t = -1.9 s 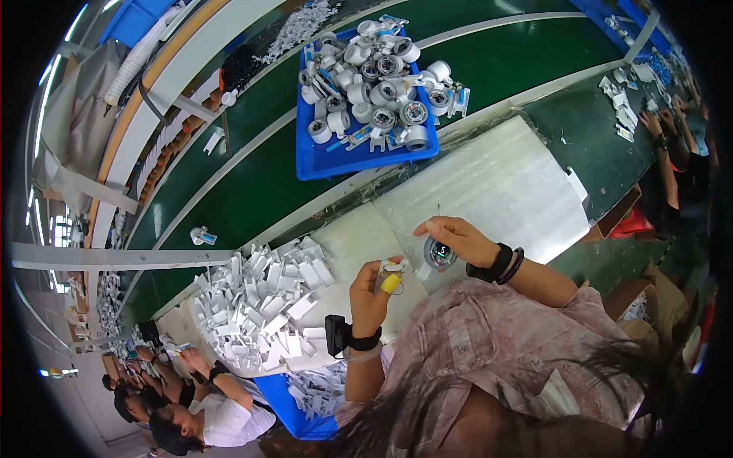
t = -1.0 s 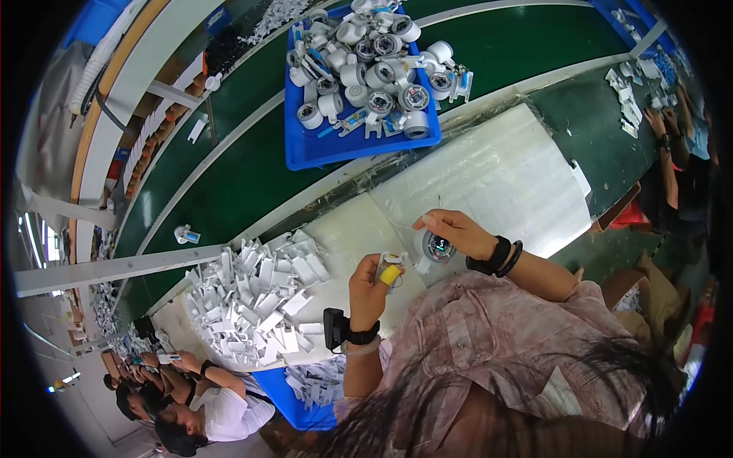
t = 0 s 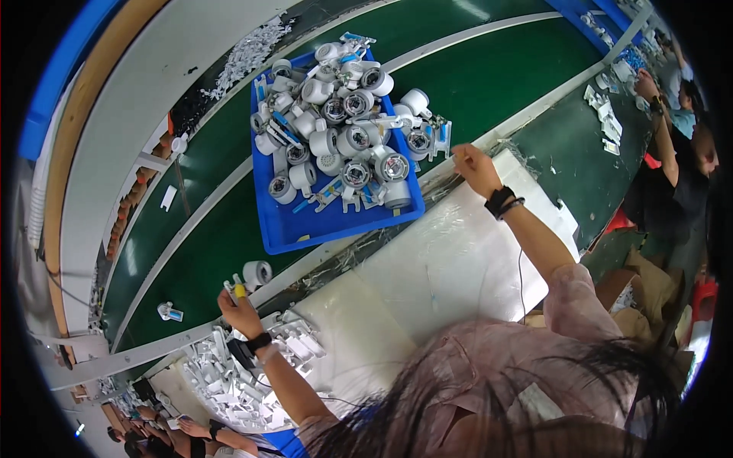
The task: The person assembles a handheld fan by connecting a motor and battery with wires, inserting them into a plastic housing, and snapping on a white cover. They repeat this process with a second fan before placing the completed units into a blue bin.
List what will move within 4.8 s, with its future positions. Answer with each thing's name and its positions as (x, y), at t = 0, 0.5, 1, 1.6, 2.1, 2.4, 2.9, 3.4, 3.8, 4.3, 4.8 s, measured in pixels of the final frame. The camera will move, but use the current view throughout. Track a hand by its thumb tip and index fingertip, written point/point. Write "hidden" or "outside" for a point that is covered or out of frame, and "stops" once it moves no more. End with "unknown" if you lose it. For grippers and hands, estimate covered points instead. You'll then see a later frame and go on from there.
white fan assembly with blue battery: (249, 279) (227, 276) stops
white fan assembly with blue battery: (415, 104) (432, 108) (466, 275) (440, 376) (423, 370) (421, 373) (431, 373) (438, 373) (440, 372) (439, 363) (438, 358)
small thin screwdriver: hidden hidden hidden hidden (457, 333) (445, 342) (447, 350) (450, 352) (450, 350) hidden hidden
left hand: (242, 288)/(231, 286) (285, 299)/(275, 288) (399, 306)/(389, 281) (444, 360)/(442, 331) (422, 347)/(428, 330) (418, 346)/(421, 327) (433, 363)/(433, 340) (435, 368)/(438, 343) (440, 366)/(441, 346) (442, 361)/(437, 336) (439, 359)/(434, 332)
right hand: (458, 162)/(454, 153) (454, 122)/(452, 118) (469, 251)/(467, 255) (462, 350)/(450, 349) (451, 342)/(453, 338) (451, 345)/(448, 339) (451, 352)/(449, 354) stops

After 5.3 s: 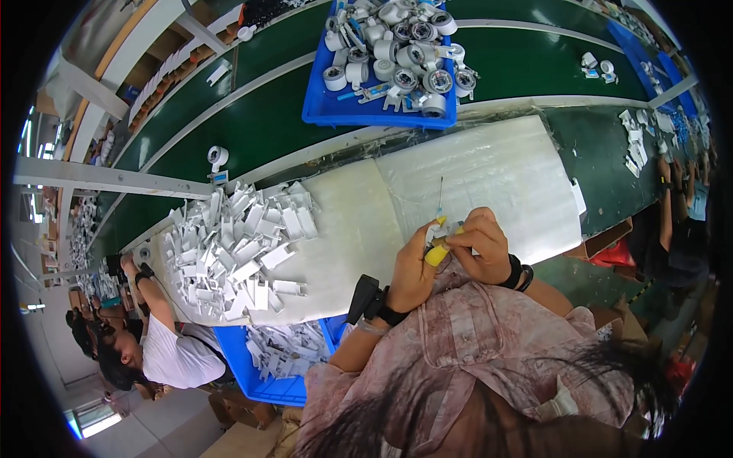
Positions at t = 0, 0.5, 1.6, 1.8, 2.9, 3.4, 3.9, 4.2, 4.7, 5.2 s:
white fan assembly with blue battery: (439, 236) (412, 229) (257, 142) stops
white fan assembly with blue battery: (465, 81) (465, 81) (482, 115) (497, 153) (445, 234) (431, 237) (426, 226) (433, 221) (448, 223) (453, 221)
small thin screwdriver: hidden hidden hidden hidden hidden (438, 243) (453, 222) (453, 221) (454, 229) hidden
left hand: (436, 249)/(437, 224) (403, 225)/(406, 209) (352, 199)/(346, 182) (406, 218)/(406, 202) (433, 255)/(432, 235) (428, 247)/(423, 222) (426, 230)/(428, 214) (428, 230)/(427, 208) (440, 240)/(444, 220) (443, 241)/(445, 220)
right hand: (451, 245)/(451, 239) (433, 235)/(431, 224) (481, 154)/(491, 130) (492, 189)/(502, 174) (446, 240)/(439, 234) (446, 249)/(443, 237) (457, 232)/(460, 221) (465, 228)/(463, 218) (459, 233)/(460, 226) (457, 232)/(459, 226)

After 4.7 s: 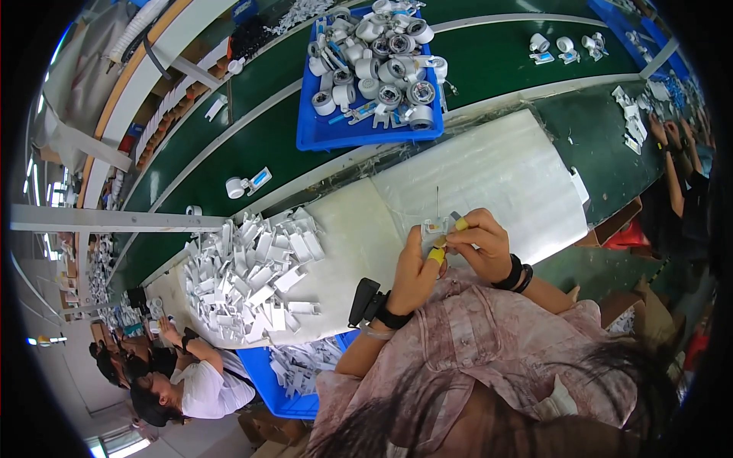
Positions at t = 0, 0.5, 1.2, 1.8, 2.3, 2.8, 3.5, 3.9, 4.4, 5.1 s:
white fan assembly with blue battery: (435, 237) (440, 233) (435, 235) (430, 232) (389, 218) (279, 162) (232, 182) stops
white fan assembly with blue battery: (439, 71) (439, 71) (439, 71) (439, 71) (439, 71) (439, 71) (447, 78) (469, 133) (466, 240) (490, 238)
small thin screwdriver: (447, 240) hidden hidden hidden hidden hidden hidden hidden hidden (498, 223)
left hand: (435, 252)/(437, 232) (438, 253)/(438, 232) (438, 253)/(437, 229) (429, 245)/(432, 235) (368, 221)/(378, 212) (264, 175)/(276, 168) (280, 197)/(275, 195) (382, 206)/(383, 191) (459, 243)/(458, 212) (485, 242)/(481, 220)
right hand: (453, 243)/(451, 237) (451, 242)/(451, 237) (450, 247)/(450, 240) (444, 248)/(444, 240) (447, 228)/(442, 208) (470, 128)/(465, 117) (463, 102)/(463, 100) (471, 147)/(477, 139) (463, 244)/(466, 245) (501, 228)/(501, 222)

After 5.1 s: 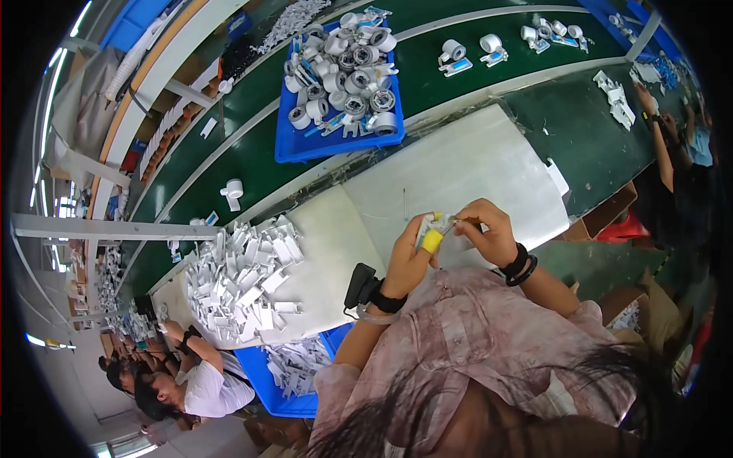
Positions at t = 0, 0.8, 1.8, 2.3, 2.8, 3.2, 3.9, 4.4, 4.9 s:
white fan assembly with blue battery: (433, 234) (488, 197) (464, 201) (464, 199) (429, 192) (280, 184) (249, 162) stops
white fan assembly with blue battery: (455, 57) (455, 57) (455, 57) (455, 57) (455, 57) (455, 57) (424, 83) (455, 166) (467, 188)
small thin screwdriver: (456, 220) hidden hidden hidden hidden hidden hidden (464, 190) (466, 211)
left hand: (441, 239)/(438, 217) (471, 218)/(467, 192) (461, 224)/(462, 199) (461, 223)/(459, 203) (404, 203)/(413, 197) (270, 185)/(274, 183) (342, 185)/(340, 171) (445, 199)/(445, 182) (443, 212)/(438, 189)
right hand: (459, 224)/(459, 219) (494, 211)/(495, 205) (475, 212)/(474, 205) (475, 215)/(474, 207) (456, 193)/(454, 183) (437, 99)/(428, 91) (433, 102)/(437, 105) (463, 197)/(464, 204) (477, 210)/(471, 219)

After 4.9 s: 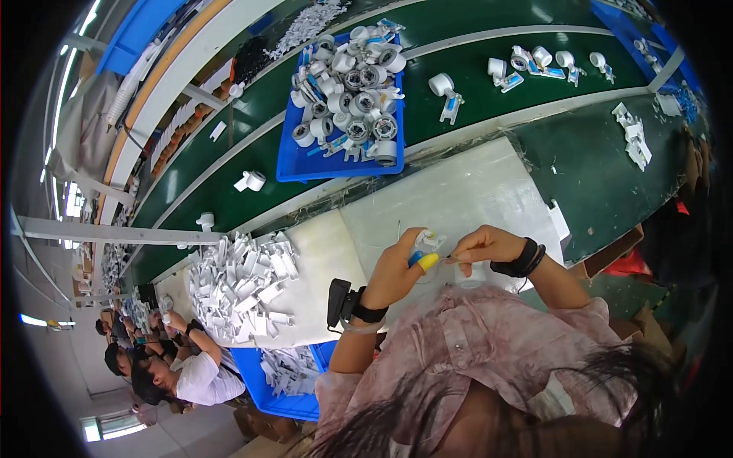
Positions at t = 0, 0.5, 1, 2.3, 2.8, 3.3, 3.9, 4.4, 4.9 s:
white fan assembly with blue battery: (441, 256) (430, 251) (440, 255) (440, 255) (297, 216) (256, 186) stops
white fan assembly with blue battery: (446, 95) (446, 95) (446, 95) (446, 95) (446, 95) (369, 90) (401, 222) (422, 253) (422, 242)
small thin screwdriver: (451, 258) (447, 248) hidden hidden hidden hidden (454, 241) (451, 252) (452, 248)
left hand: (427, 257)/(426, 234) (430, 258)/(428, 233) (441, 269)/(439, 241) (441, 258)/(442, 248) (287, 219)/(287, 209) (272, 211)/(255, 211) (447, 253)/(435, 217) (438, 263)/(440, 246) (437, 254)/(442, 233)
right hand: (462, 259)/(455, 266) (455, 250)/(454, 240) (454, 261)/(454, 254) (452, 262)/(452, 255) (443, 147)/(437, 141) (429, 127)/(428, 114) (446, 257)/(447, 248) (463, 258)/(459, 251) (458, 250)/(456, 240)

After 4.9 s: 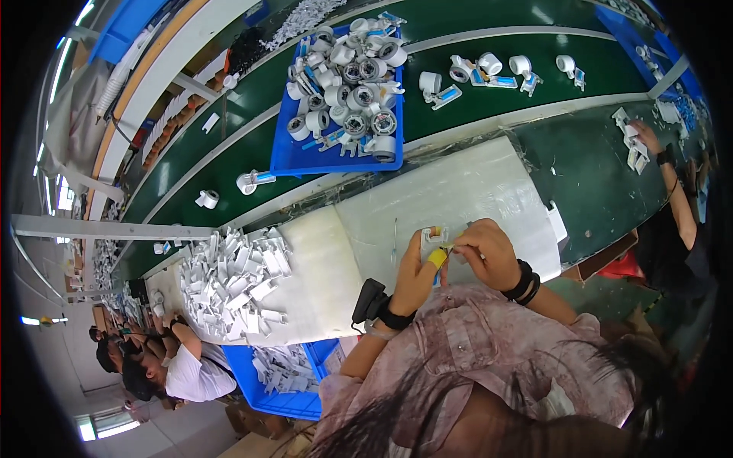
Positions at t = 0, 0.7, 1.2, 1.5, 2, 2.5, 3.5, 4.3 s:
left hand: (436, 253)/(441, 232) (437, 263)/(441, 233) (441, 262)/(443, 235) (441, 261)/(445, 238) (442, 260)/(444, 236) (433, 253)/(438, 244) (443, 263)/(446, 248) (447, 273)/(447, 253)
right hand: (458, 249)/(456, 240) (455, 256)/(454, 250) (455, 255)/(455, 250) (456, 254)/(455, 249) (456, 255)/(456, 248) (448, 255)/(447, 248) (450, 258)/(453, 254) (453, 270)/(455, 266)

